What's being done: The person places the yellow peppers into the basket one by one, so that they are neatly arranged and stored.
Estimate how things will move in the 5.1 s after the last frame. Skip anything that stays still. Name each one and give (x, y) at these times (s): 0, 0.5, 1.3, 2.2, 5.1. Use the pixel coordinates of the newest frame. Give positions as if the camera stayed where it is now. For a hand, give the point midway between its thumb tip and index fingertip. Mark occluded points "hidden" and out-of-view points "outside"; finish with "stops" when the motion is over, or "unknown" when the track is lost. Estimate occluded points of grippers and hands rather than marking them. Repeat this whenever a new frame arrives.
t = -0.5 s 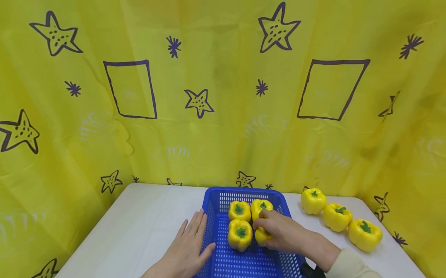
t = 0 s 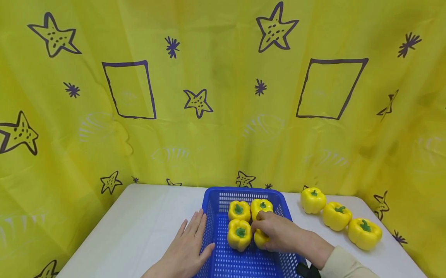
right hand: (261, 242) (263, 239) (271, 227) (304, 220) unknown

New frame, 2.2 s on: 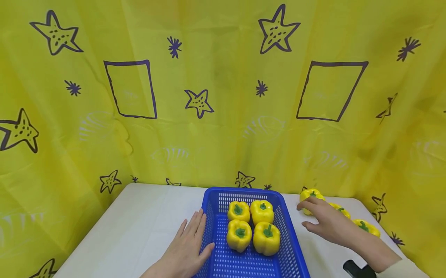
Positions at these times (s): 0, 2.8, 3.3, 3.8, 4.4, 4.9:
yellow bell pepper: (367, 229) hidden hidden (357, 242) (353, 242) (348, 240)

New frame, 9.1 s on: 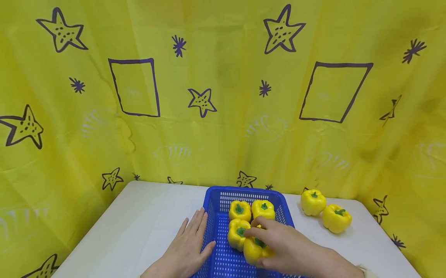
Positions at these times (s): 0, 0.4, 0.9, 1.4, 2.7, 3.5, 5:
yellow bell pepper: (258, 250) (249, 261) (244, 265) (242, 264) stops
right hand: (252, 251) (242, 265) (234, 272) (233, 274) (249, 257) (277, 235) (322, 219)

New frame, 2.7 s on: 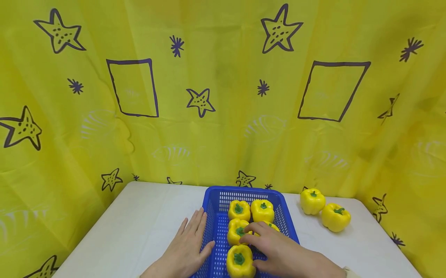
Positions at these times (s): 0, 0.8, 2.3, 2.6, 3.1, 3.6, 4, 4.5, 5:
yellow bell pepper: (335, 218) (335, 218) (335, 218) (335, 218) (334, 217) (334, 216) (333, 217) (335, 224) (336, 230)
right hand: (248, 256) (276, 234) (321, 218) (326, 216) (333, 211) (332, 212) (331, 213) (331, 218) (331, 224)

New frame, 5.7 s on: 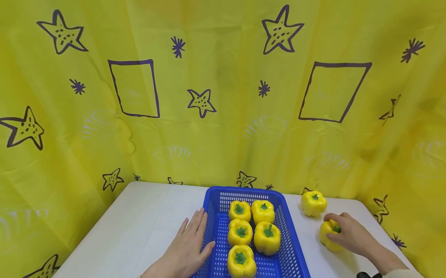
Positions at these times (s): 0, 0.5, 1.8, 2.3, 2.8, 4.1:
yellow bell pepper: (333, 235) (328, 231) (303, 225) (289, 228) (281, 244) (273, 263)
right hand: (328, 229) (323, 226) (298, 224) (284, 232) (276, 248) (267, 265)

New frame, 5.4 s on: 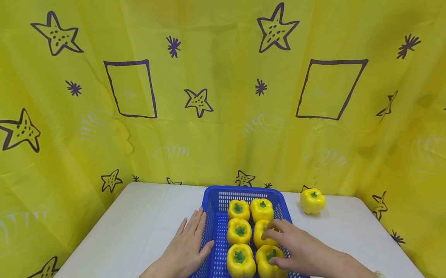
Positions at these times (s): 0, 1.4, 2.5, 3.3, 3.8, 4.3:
right hand: (268, 252) (306, 209) (313, 200) stops

